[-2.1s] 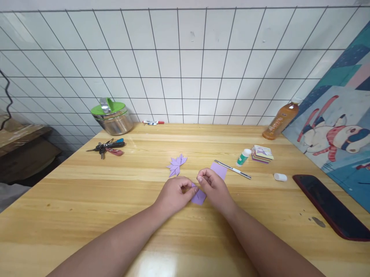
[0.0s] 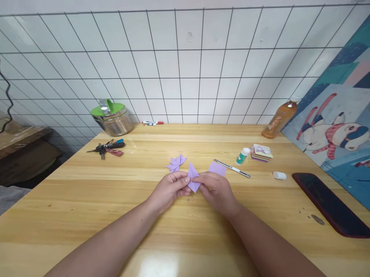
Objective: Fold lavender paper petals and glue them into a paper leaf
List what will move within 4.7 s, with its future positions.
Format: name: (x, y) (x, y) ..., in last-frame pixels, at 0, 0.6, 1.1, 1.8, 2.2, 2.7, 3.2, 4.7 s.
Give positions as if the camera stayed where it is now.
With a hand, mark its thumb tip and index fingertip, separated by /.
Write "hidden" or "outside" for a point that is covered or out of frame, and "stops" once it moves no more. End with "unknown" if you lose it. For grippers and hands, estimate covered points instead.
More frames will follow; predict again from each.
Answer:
left hand: (190, 177)/(191, 179) (191, 179)/(190, 178) (192, 177)/(190, 179) (194, 180)/(192, 189) (194, 184)/(192, 188) (192, 182)/(190, 188) (192, 181)/(188, 190) (192, 178)/(191, 186)
right hand: (201, 184)/(190, 181) (198, 184)/(192, 182) (195, 186)/(192, 185) (195, 180)/(199, 180) (196, 179)/(199, 180) (192, 182)/(193, 179) (194, 179)/(195, 180) (196, 178)/(199, 183)

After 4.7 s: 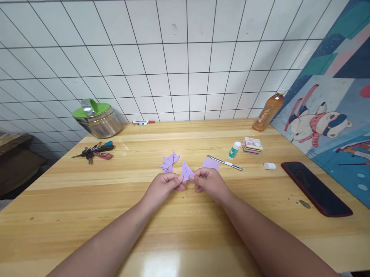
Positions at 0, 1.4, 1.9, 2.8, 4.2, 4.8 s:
folded lavender paper petal: (186, 172) (186, 176) (185, 174) (181, 179) (189, 174) (184, 176)
right hand: (189, 176)/(193, 181) (188, 182)/(193, 185) (191, 179)/(188, 185) (191, 183)/(181, 170) (192, 178)/(192, 170) (192, 177)/(188, 178)

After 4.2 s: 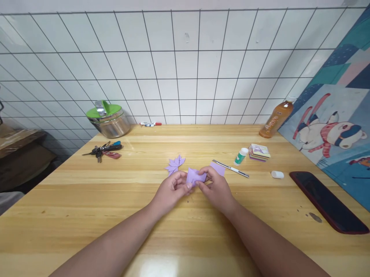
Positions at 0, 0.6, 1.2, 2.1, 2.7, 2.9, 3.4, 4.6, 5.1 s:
folded lavender paper petal: (195, 178) (190, 179) (192, 181) (195, 184) (192, 186) (191, 189) (190, 184) (192, 177) (192, 178)
left hand: (195, 185)/(192, 180) (193, 182)/(192, 182) (193, 181)/(191, 185) (196, 186)/(193, 189) (196, 186)/(195, 187) (194, 189)/(193, 193) (191, 185)/(189, 187) (194, 184)/(195, 175) (196, 183)/(196, 175)
right hand: (198, 182)/(198, 174) (198, 181)/(194, 182) (193, 185)/(198, 181) (200, 176)/(202, 182) (201, 180)/(201, 187) (200, 182)/(201, 188) (205, 174)/(203, 179) (195, 182)/(195, 183) (196, 180)/(196, 182)

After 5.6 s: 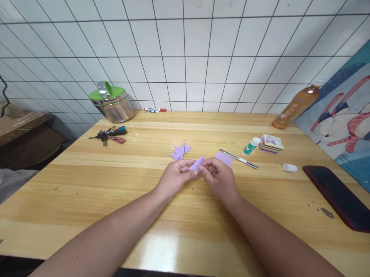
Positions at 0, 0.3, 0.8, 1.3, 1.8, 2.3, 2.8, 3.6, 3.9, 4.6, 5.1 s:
folded lavender paper petal: (197, 165) (195, 161) (198, 163) (198, 166) (197, 176) (200, 173) (199, 176) (198, 176) (199, 178) stops
left hand: (202, 172)/(201, 162) (198, 168)/(197, 159) (199, 169)/(197, 160) (199, 171)/(197, 160) (196, 179)/(197, 157) (202, 172)/(199, 175) (199, 170)/(198, 175) (197, 172)/(195, 176) (194, 174)/(196, 178) stops
right hand: (201, 168)/(203, 166) (198, 169)/(198, 167) (199, 169)/(200, 169) (197, 171)/(203, 173) (201, 173)/(199, 170) (200, 169)/(199, 166) (205, 171)/(199, 171) (203, 173)/(197, 170) (199, 173)/(199, 178) stops

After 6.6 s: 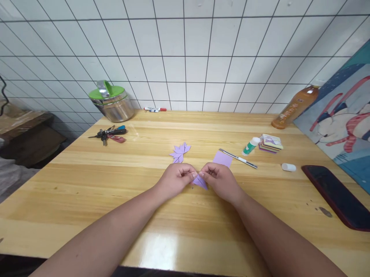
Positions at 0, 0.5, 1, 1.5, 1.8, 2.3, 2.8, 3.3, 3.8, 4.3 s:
folded lavender paper petal: (199, 181) (200, 173) (202, 180) (199, 173) (198, 172) (198, 175) stops
left hand: (197, 174)/(197, 181) (202, 173)/(201, 178) (204, 176)/(202, 182) (198, 173)/(196, 176) (197, 170)/(197, 172) (198, 172)/(197, 167) (197, 169)/(195, 172) stops
right hand: (200, 172)/(202, 178) (202, 167)/(203, 171) (199, 171)/(200, 173) (202, 172)/(197, 163) (200, 171)/(196, 168) (202, 169)/(200, 168) (203, 171)/(204, 169) (207, 173)/(198, 164) (204, 175)/(198, 174) (204, 172)/(199, 174)

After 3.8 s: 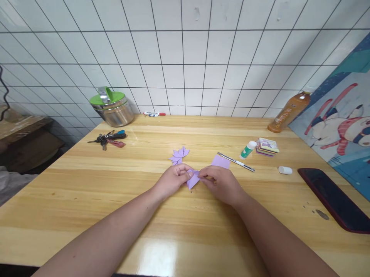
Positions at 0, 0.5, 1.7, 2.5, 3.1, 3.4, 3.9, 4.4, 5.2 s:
left hand: (197, 173)/(195, 175) (197, 175)/(196, 175) (199, 174)/(197, 177) (197, 173)/(194, 176) (200, 179)/(198, 177) (201, 181)/(198, 180) (197, 174)/(196, 172) (198, 173)/(197, 178) (202, 179)/(200, 180)

